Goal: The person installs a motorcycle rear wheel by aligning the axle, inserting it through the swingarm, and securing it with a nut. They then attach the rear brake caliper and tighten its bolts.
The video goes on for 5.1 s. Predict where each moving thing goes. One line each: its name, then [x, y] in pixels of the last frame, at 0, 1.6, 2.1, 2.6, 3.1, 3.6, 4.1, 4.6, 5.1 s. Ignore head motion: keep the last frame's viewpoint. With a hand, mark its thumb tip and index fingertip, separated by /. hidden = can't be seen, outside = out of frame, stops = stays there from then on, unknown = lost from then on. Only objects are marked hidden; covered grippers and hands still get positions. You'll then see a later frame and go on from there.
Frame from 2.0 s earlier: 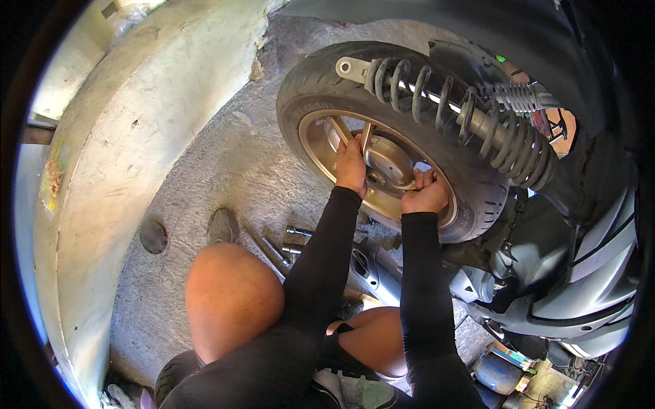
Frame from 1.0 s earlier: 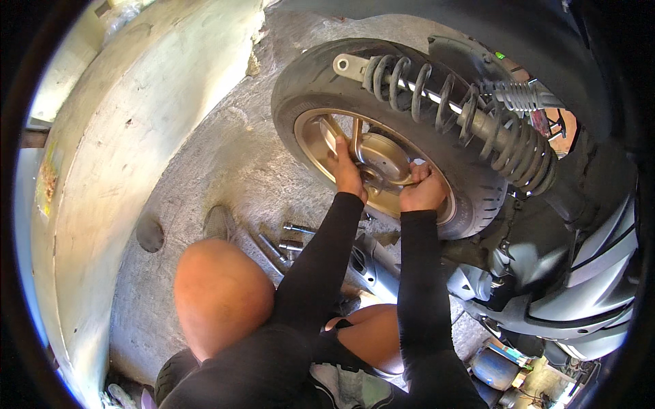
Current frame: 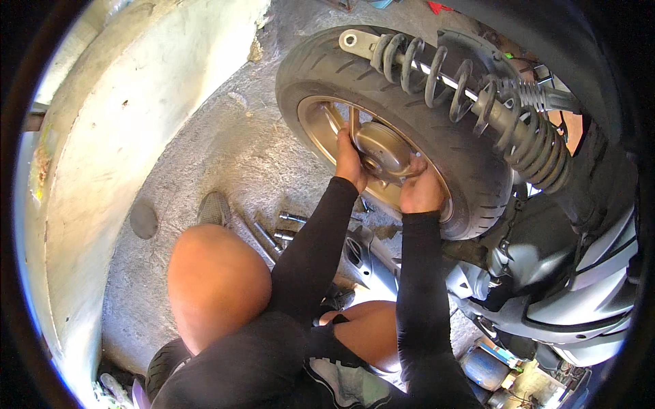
motorcycle wheel with gold rim: [383, 148] [383, 155] [396, 215] [399, 300] [399, 300] [384, 149] [367, 154] [376, 157] [375, 158]
left hand: [343, 125]/[374, 128] [356, 200]/[355, 179] [354, 201]/[359, 183] [406, 317]/[430, 273] [331, 365]/[390, 279] [319, 129]/[324, 139] [334, 116]/[340, 128] [346, 131]/[341, 123] [345, 137]/[339, 123]
right hand: [427, 157]/[423, 156] [423, 388]/[424, 379] outside [442, 383]/[442, 376] [454, 370]/[454, 362] [422, 184]/[414, 182] [420, 172]/[418, 165] [436, 182]/[430, 166] [433, 177]/[424, 164]

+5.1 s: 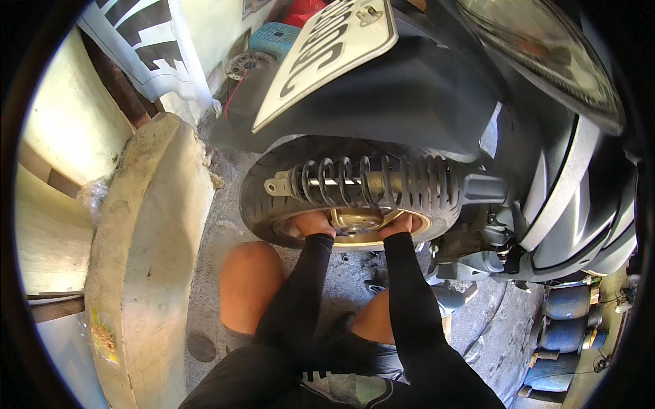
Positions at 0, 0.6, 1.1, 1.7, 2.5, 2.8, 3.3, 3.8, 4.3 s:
left hand: [323, 211]/[312, 203] [324, 211]/[315, 205] [352, 196]/[338, 177] [336, 188]/[322, 176] [367, 212]/[363, 208] [317, 213]/[320, 213] [324, 212]/[324, 209] [324, 210]/[330, 206] [323, 207]/[335, 207]
right hand: [407, 200]/[395, 193] [407, 203]/[394, 197] [395, 211]/[379, 204] [398, 209]/[385, 202] [377, 208]/[360, 206] [378, 220]/[369, 224] [404, 208]/[396, 212] [400, 208]/[389, 210] [407, 194]/[403, 190]

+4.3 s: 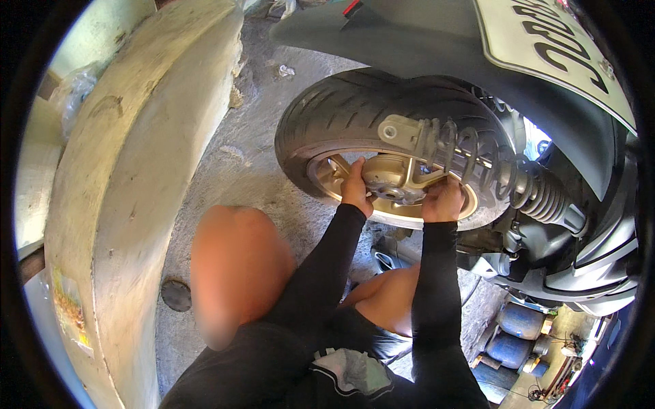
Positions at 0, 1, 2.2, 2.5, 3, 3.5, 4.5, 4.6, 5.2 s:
motorcycle wheel with gold rim: [393, 172] [394, 174] [393, 173] [394, 171] [386, 168] [379, 166] [371, 160] [370, 160] [357, 154]
left hand: [357, 158]/[367, 162] [368, 156]/[359, 161] [374, 161]/[356, 160] [385, 164]/[358, 162] [404, 177]/[372, 159] [367, 129]/[369, 134] [335, 120]/[343, 117] [334, 119]/[343, 115] [323, 130]/[333, 133]
right hand: [449, 174]/[444, 168] [452, 177]/[451, 178] [448, 172]/[449, 179] [442, 176]/[442, 181] [419, 181]/[412, 171] [394, 194]/[381, 180] [397, 189]/[393, 171] [400, 188]/[396, 171] [472, 222]/[458, 219]

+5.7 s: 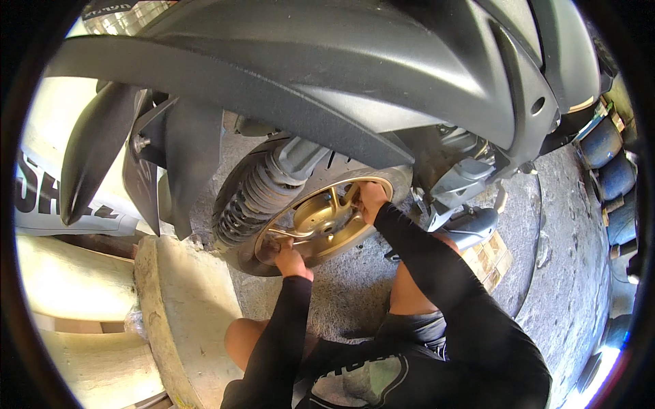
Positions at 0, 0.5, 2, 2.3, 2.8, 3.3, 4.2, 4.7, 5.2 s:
motorcycle wheel with gold rim: [319, 213] [322, 224] [325, 241] [324, 236] [325, 241] [324, 245] [321, 224] [315, 213] [320, 207]
coil spring shock absorber: [264, 190] [264, 190] [279, 181] [263, 189] stops
left hand: [282, 236]/[283, 233] [273, 232]/[278, 239] [246, 243]/[214, 228] [269, 258]/[297, 237] [226, 225]/[261, 194] [237, 319]/[212, 299] [272, 305]/[232, 280] [287, 265]/[312, 264] [291, 222]/[309, 208]
right hand: [356, 175]/[350, 181] [343, 199]/[341, 193] [353, 193]/[347, 196] [350, 193]/[345, 196] [342, 208]/[340, 207] [330, 217]/[324, 216] [293, 218]/[287, 206] [296, 199]/[291, 185] [323, 211]/[318, 190]

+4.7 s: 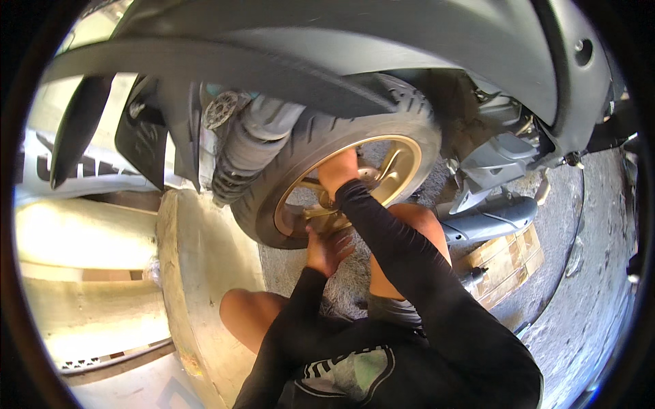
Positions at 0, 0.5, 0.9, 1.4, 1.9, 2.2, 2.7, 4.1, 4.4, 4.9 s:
motorcycle wheel with gold rim: [340, 174] [346, 169] [352, 171] [347, 169] [356, 168] [357, 166] [367, 167] [372, 162] stops
left hand: [307, 225]/[334, 226] [315, 182]/[336, 168] [322, 181]/[340, 166] [320, 178]/[329, 173] [325, 177]/[327, 174] [335, 173]/[320, 177] [332, 195]/[341, 192] [347, 178]/[345, 175] [350, 179]/[340, 171] [331, 180]/[321, 176]
right hand: [318, 158]/[315, 144] [346, 173]/[343, 150] [361, 168]/[355, 149] [387, 128]/[378, 124] [405, 125]/[396, 125] [409, 129]/[397, 129] [407, 132]/[395, 132] [395, 150]/[387, 151] [404, 145]/[390, 150] [404, 162]/[392, 168]

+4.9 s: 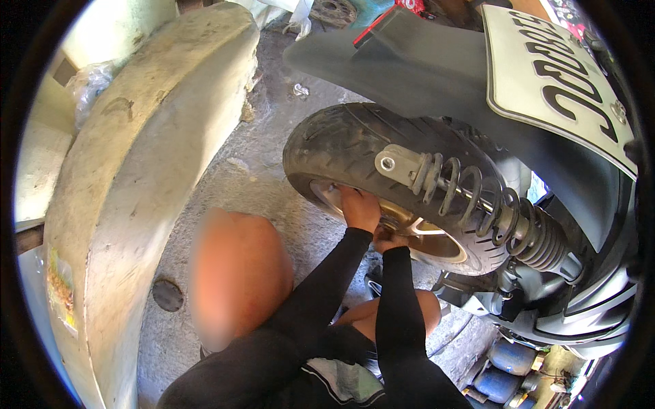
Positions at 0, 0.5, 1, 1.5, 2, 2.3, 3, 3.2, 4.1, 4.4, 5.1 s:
motorcycle wheel with gold rim: [395, 204] [394, 205] [395, 205] [399, 207] [396, 204] [394, 204] [394, 202] [394, 200] [376, 195] [377, 198] [388, 198]
left hand: [364, 188]/[357, 173] [358, 189]/[341, 184] [371, 188]/[370, 183] [397, 202]/[372, 178] [399, 206]/[377, 183] [400, 202]/[382, 181] [402, 210]/[383, 185] [405, 213]/[386, 183] [394, 206]/[378, 180] [360, 174]/[361, 168] [386, 183]/[366, 164]
right hand: [401, 220]/[390, 215] [450, 228]/[448, 220] [462, 217]/[452, 203] [454, 218]/[441, 205] [453, 217]/[439, 204] [452, 217]/[440, 205] [440, 220]/[430, 204] [438, 220]/[426, 202] [415, 211]/[411, 197] [408, 197]/[409, 187] [423, 217]/[419, 197]

